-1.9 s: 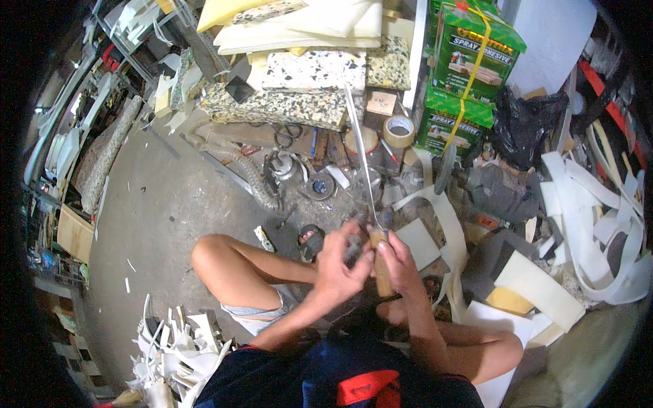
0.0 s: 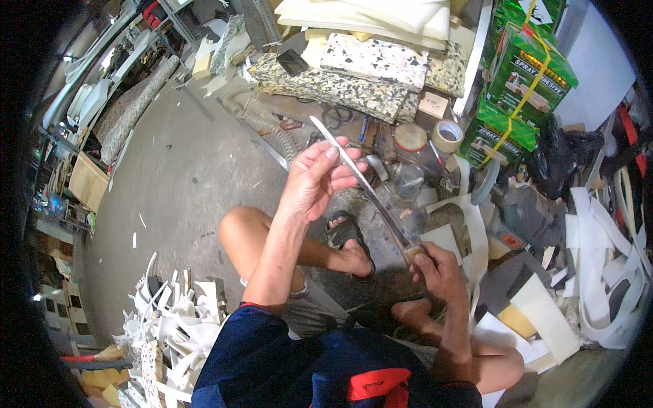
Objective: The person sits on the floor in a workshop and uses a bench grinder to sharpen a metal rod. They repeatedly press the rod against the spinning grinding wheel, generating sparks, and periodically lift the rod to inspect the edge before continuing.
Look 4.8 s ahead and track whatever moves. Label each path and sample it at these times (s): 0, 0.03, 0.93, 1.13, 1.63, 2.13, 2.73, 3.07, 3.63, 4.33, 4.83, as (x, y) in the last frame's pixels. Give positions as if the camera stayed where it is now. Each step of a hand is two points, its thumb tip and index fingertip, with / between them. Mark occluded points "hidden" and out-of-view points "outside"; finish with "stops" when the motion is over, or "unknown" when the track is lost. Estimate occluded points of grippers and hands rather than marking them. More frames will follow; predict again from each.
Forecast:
long thin knife with light wooden handle: (380, 207) (381, 207) (409, 206) (410, 205) (411, 205) (466, 237) (493, 234) (494, 234) (490, 232) (487, 183) (496, 218)
left hand: (334, 147)/(345, 140) (336, 147)/(346, 141) (383, 147)/(385, 144) (381, 156)/(392, 147) (384, 156)/(391, 150) (448, 174)/(449, 178) (478, 165)/(468, 156) (493, 179)/(471, 155) (488, 177)/(470, 156) (476, 121)/(473, 122) (493, 167)/(476, 152)
right hand: (415, 255)/(411, 255) (416, 255)/(413, 254) (437, 250)/(432, 250) (438, 254)/(428, 258) (434, 270)/(436, 252) (474, 284)/(463, 283) (495, 280)/(496, 275) (490, 284)/(492, 278) (489, 278)/(490, 274) (492, 212)/(489, 217) (497, 271)/(498, 266)

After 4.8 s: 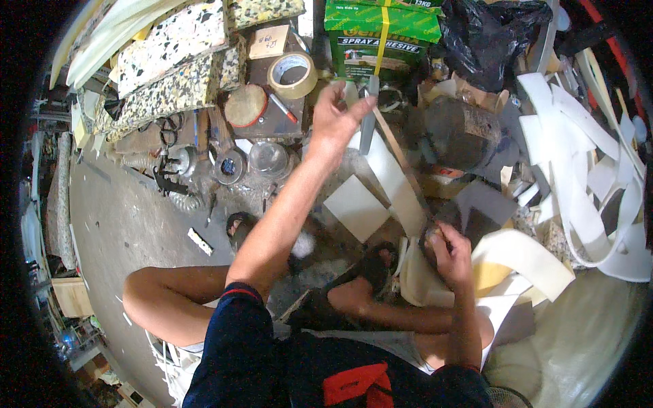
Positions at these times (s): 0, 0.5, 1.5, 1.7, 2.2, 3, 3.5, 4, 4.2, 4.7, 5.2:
long thin knife with light wooden handle: (405, 168) (406, 184) (383, 100) (399, 161) (399, 200) (380, 140) (381, 132) (398, 194) (398, 190) (389, 167) (364, 96)
left hand: (370, 98)/(342, 82) (377, 117)/(348, 102) (327, 15)/(314, 11) (354, 79)/(328, 65) (371, 134)/(345, 114) (336, 66)/(331, 57) (337, 57)/(329, 46) (372, 140)/(346, 114) (373, 136)/(350, 110) (353, 98)/(349, 86) (320, 37)/(318, 32)
right hand: (432, 235)/(433, 225) (432, 244)/(435, 234) (409, 154)/(408, 138) (424, 226)/(430, 200) (415, 258)/(421, 239) (403, 199)/(407, 173) (408, 201)/(424, 175) (418, 260)/(432, 243) (420, 259)/(433, 242) (413, 229)/(426, 210) (393, 152)/(405, 133)

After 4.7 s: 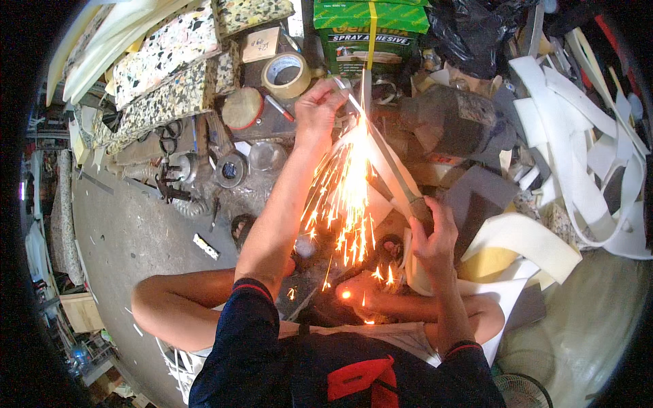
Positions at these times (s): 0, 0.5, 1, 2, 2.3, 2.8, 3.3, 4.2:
long thin knife with light wooden handle: (387, 158) (358, 91) (377, 182) (314, 235) (307, 242) (294, 250) (271, 247) (150, 229)
left hand: (346, 93)/(341, 82) (309, 36)/(307, 31) (265, 127)/(282, 116) (252, 212)/(256, 199) (241, 222)/(246, 217) (229, 230)/(233, 223) (179, 248)/(189, 233) (80, 274)/(81, 249)
right hand: (416, 218)/(427, 199) (389, 143)/(400, 123) (392, 226)/(371, 218) (336, 307)/(317, 300) (332, 310)/(314, 304) (323, 314)/(308, 308) (296, 304)/(287, 308) (167, 266)/(186, 268)

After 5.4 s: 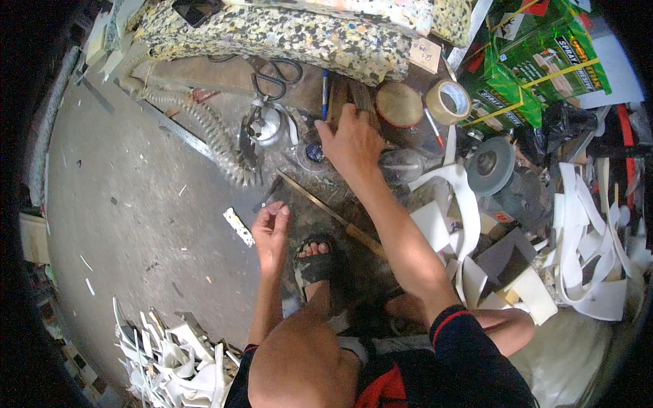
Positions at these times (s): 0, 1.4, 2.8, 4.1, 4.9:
dark-bladed knife with brown wooden handle: (339, 102) (459, 220) (473, 238) (470, 194) (475, 246)
left hand: (284, 208)/(283, 205) (457, 187)/(455, 172) (470, 182)/(466, 167) (467, 171)/(464, 156) (476, 192)/(472, 171)
right hand: (326, 126)/(349, 115) (457, 265)/(457, 262) (476, 283)/(475, 268) (474, 227)/(469, 229) (476, 293)/(474, 280)

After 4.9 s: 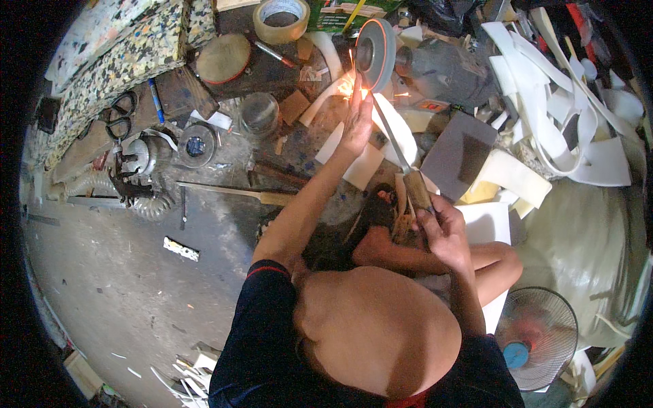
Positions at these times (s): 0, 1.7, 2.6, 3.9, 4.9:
dark-bladed knife with brown wooden handle: (399, 155) (396, 143) (406, 163) (356, 106) (356, 159)
left hand: (370, 93)/(360, 72) (365, 80)/(354, 67) (346, 191)/(307, 177) (373, 119)/(359, 128) (366, 193)/(358, 188)
right hand: (423, 211)/(415, 195) (418, 193)/(410, 185) (411, 210)/(411, 190) (358, 95)/(358, 71) (357, 122)/(363, 84)

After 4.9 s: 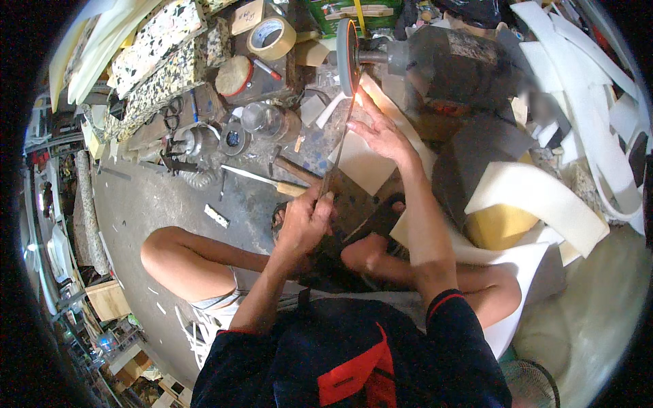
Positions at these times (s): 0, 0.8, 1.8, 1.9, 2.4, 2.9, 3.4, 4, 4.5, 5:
dark-bladed knife with brown wooden handle: (336, 161) (347, 178) (350, 105) (350, 106) (336, 143) (326, 169) (329, 190) (352, 107) (350, 108) (337, 144)
left hand: (328, 195)/(333, 190) (331, 224)/(337, 213) (351, 118)/(351, 119) (354, 114)/(352, 125) (329, 169)/(336, 166) (314, 209)/(320, 211) (314, 237)/(320, 228) (352, 124)/(352, 129) (350, 121)/(351, 130) (333, 172)/(338, 173)
right hand: (347, 125)/(360, 87) (360, 140)/(375, 105) (357, 86)/(363, 67) (356, 89)/(362, 68) (348, 107)/(357, 78) (347, 116)/(359, 84) (354, 137)/(361, 107) (362, 96)/(366, 71) (358, 103)/(360, 74) (362, 109)/(363, 77)

